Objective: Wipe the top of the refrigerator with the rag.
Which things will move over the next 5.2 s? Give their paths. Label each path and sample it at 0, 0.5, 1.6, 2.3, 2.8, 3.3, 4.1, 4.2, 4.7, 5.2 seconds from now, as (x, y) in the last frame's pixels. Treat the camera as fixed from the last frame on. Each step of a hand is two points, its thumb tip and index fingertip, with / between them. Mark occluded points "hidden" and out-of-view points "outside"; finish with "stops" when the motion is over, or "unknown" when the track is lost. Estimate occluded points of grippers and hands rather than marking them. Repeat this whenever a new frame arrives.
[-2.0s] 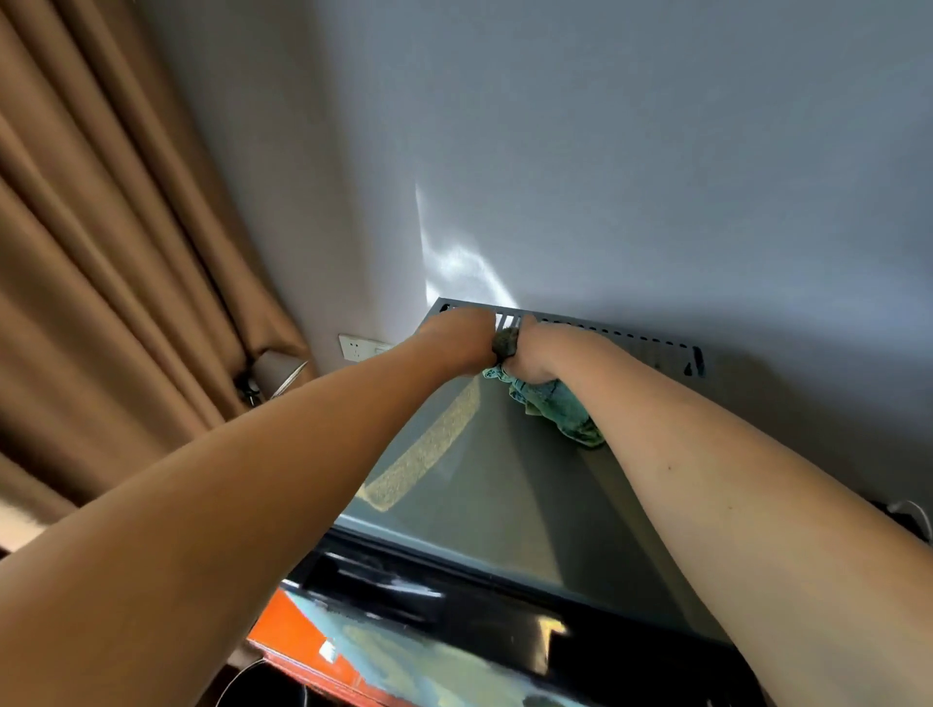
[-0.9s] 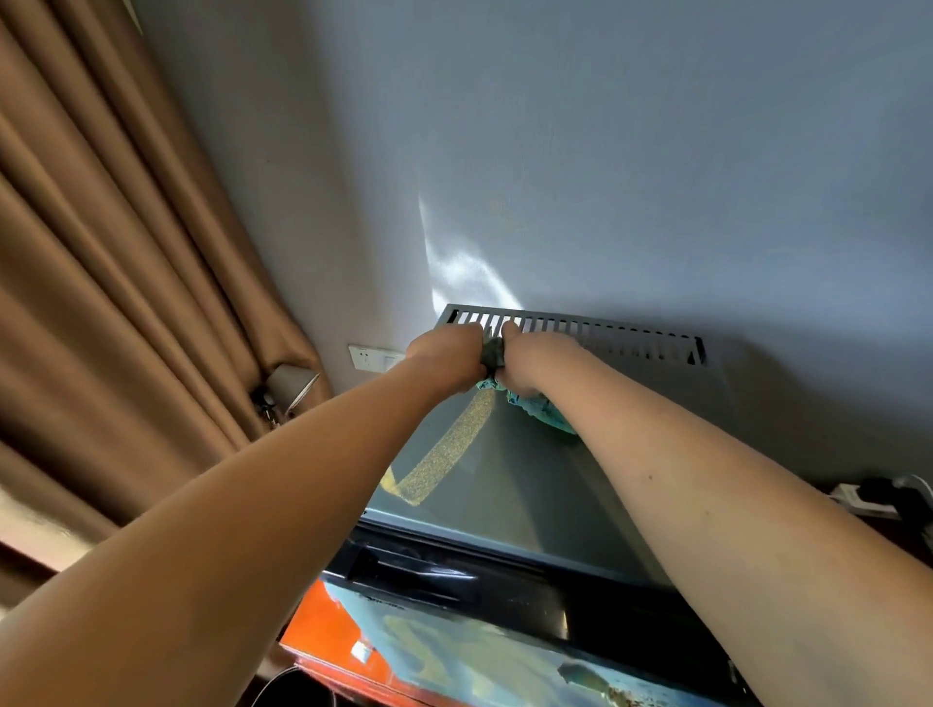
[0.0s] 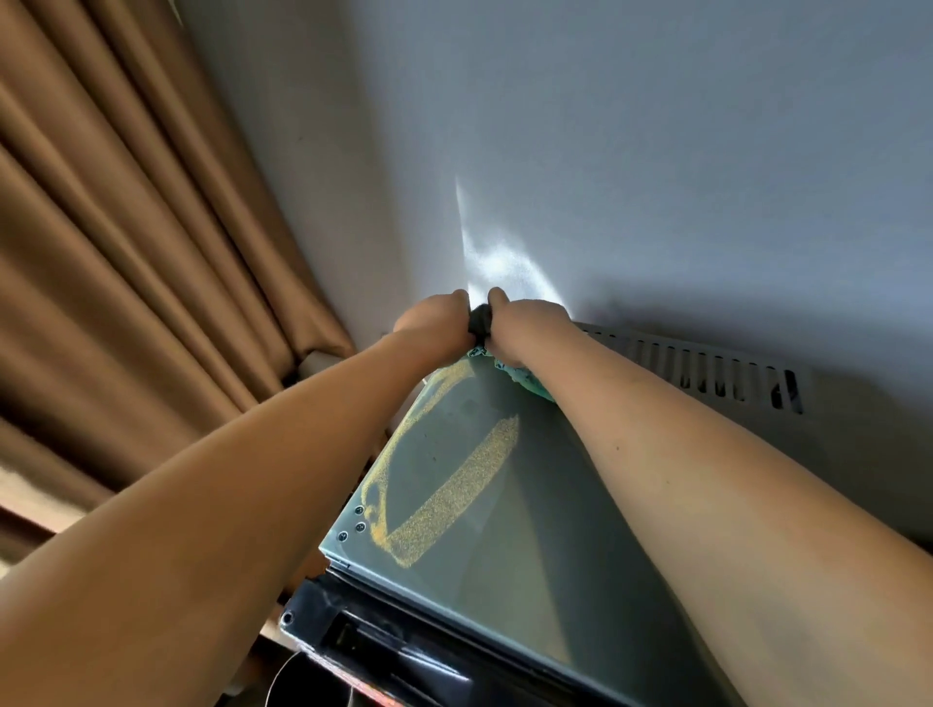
green rag: (503, 354) (507, 410) (488, 360) (477, 424) (473, 383) (510, 405) (593, 504) (589, 485) (537, 392) (534, 426)
left hand: (462, 327)/(455, 322) (458, 384)/(443, 369) (437, 337)/(428, 333) (408, 400)/(402, 395) (405, 370)/(402, 375) (439, 382)/(425, 370) (515, 471)/(498, 444) (514, 457)/(496, 435) (475, 371)/(456, 364) (467, 398)/(448, 377)
right hand: (508, 341)/(507, 306) (488, 389)/(489, 341) (483, 338)/(477, 314) (450, 413)/(449, 386) (452, 371)/(445, 349) (471, 392)/(476, 362) (531, 488)/(548, 430) (534, 467)/(554, 441) (490, 378)/(495, 341) (491, 412)/(498, 363)

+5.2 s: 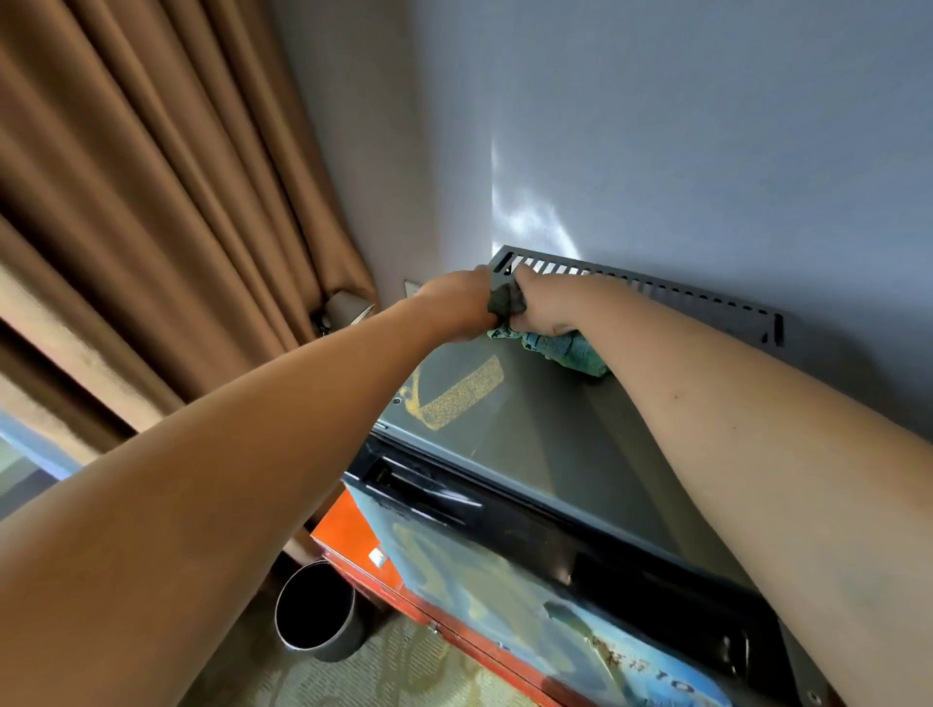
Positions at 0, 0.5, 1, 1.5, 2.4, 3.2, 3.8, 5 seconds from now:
green rag: (547, 341) (548, 427) (550, 409) (543, 336) (505, 473) (533, 400) (494, 479) (467, 416)
left hand: (491, 312)/(476, 293) (490, 385)/(475, 356) (488, 368)/(472, 345) (489, 305)/(475, 290) (445, 411)/(443, 378) (470, 350)/(463, 328) (429, 411)/(423, 385) (402, 360)/(394, 348)
right hand: (511, 324)/(520, 286) (512, 400)/(530, 356) (504, 383)/(526, 340) (503, 315)/(518, 275) (473, 431)/(507, 369) (488, 367)/(521, 321) (453, 437)/(493, 387) (420, 379)/(455, 325)

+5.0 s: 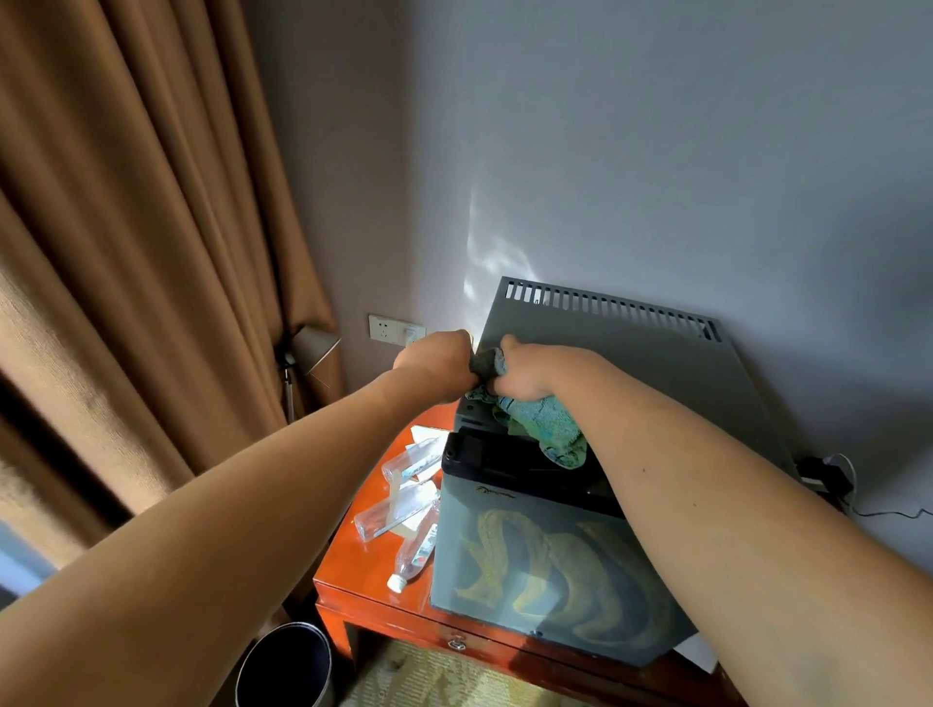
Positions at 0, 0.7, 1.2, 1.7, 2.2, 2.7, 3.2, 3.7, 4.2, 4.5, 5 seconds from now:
green rag: (534, 413) (534, 358) (526, 354) (528, 406) (519, 382) (491, 305) (467, 281) (495, 276) (607, 300) (683, 315) (700, 334)
left hand: (469, 372)/(460, 362) (480, 322)/(472, 313) (476, 321)/(467, 310) (476, 378)/(467, 357) (480, 367)/(481, 348) (471, 304)/(463, 293) (440, 289)/(432, 277) (465, 271)/(465, 268) (587, 287)/(586, 281) (652, 303)/(658, 296) (677, 319)/(673, 312)
right hand: (494, 384)/(506, 340) (506, 331)/(514, 291) (504, 329)/(511, 291) (503, 390)/(516, 356) (509, 376)/(515, 351) (483, 302)/(486, 284) (468, 279)/(454, 264) (500, 277)/(504, 269) (615, 297)/(619, 290) (686, 313)/(694, 305) (703, 333)/(711, 321)

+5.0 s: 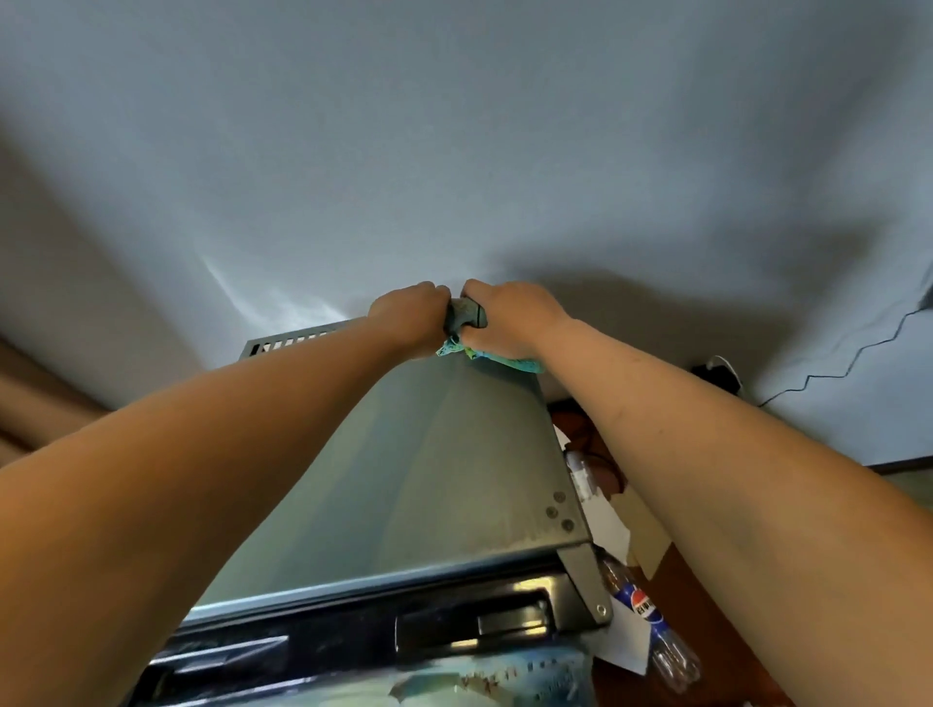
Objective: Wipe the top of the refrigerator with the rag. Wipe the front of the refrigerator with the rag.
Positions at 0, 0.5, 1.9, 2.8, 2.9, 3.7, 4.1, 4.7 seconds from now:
green rag: (469, 328) (482, 462) outside outside outside outside outside outside
left hand: (440, 321)/(436, 312) (447, 443)/(443, 429) outside outside outside outside outside outside
right hand: (466, 329)/(473, 310) (475, 470)/(492, 426) outside (334, 646)/(339, 637) (341, 637)/(356, 619) (331, 618)/(365, 607) stops

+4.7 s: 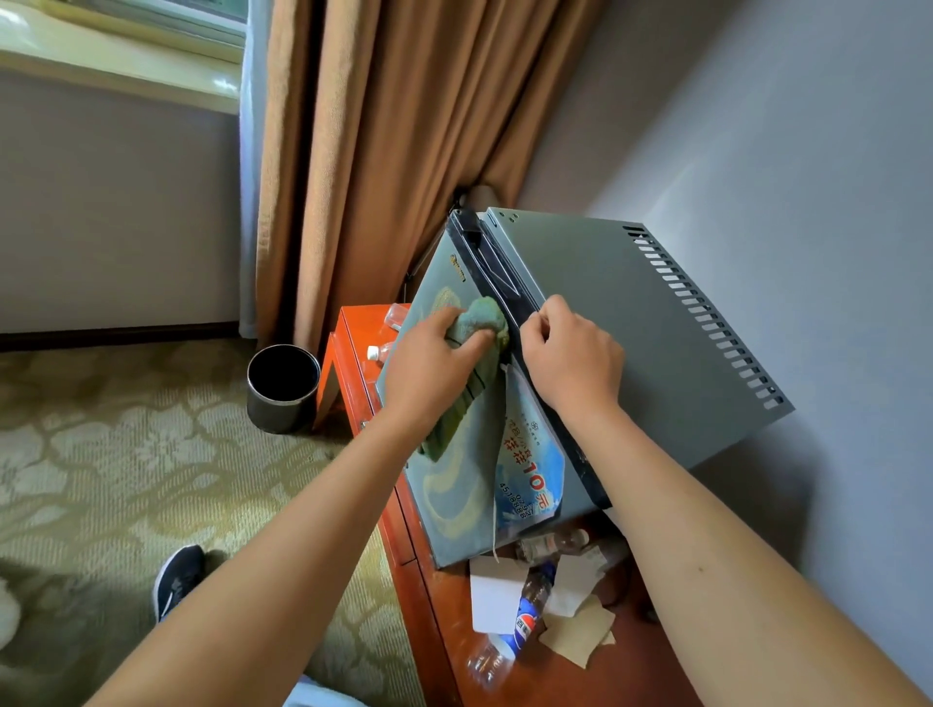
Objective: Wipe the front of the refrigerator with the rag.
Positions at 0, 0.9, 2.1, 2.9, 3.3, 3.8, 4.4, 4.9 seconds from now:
green rag: (466, 367) (434, 361) (410, 328) (420, 280) (413, 297) (413, 301) (407, 358) (406, 331)
left hand: (486, 328)/(475, 329) (447, 321)/(438, 328) (420, 288)/(414, 295) (429, 234)/(414, 253) (422, 251)/(411, 267) (422, 260)/(410, 270) (416, 312)/(409, 320) (415, 287)/(411, 294)
right hand: (545, 315)/(551, 335) (506, 273)/(517, 294) (482, 235)/(494, 257) stops

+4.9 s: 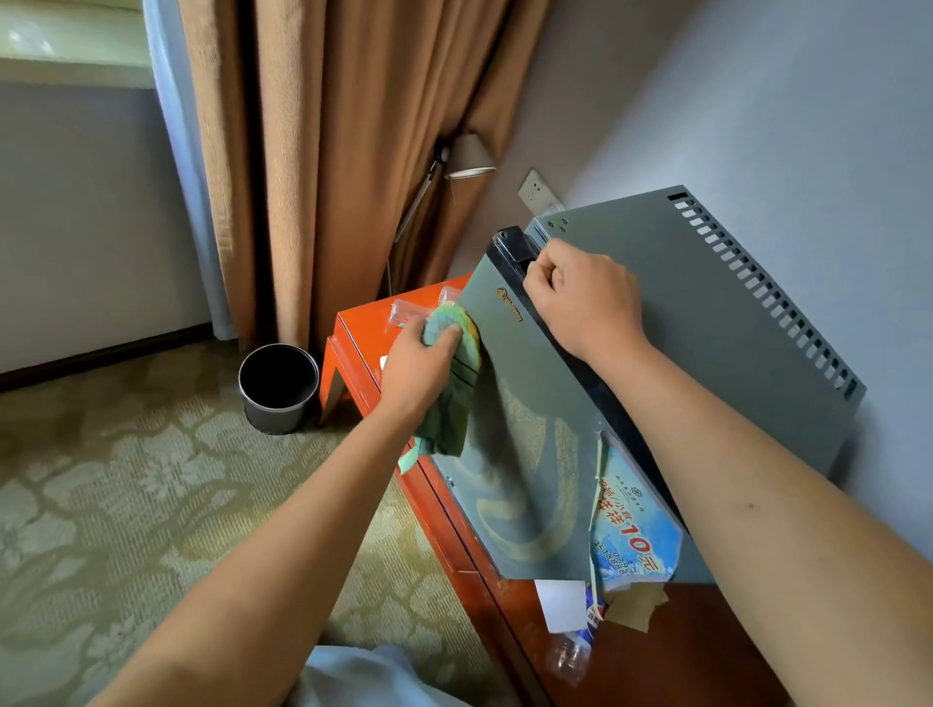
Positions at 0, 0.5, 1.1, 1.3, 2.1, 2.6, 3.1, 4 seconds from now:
green rag: (450, 376) (442, 373) (467, 385) (465, 442) (499, 420) (489, 457) (487, 459) (502, 481)
left hand: (453, 324)/(447, 329) (444, 315)/(437, 323) (460, 333)/(454, 340) (471, 387)/(460, 397) (496, 371)/(486, 376) (500, 413)/(482, 422) (505, 405)/(486, 407) (503, 418)/(490, 426)

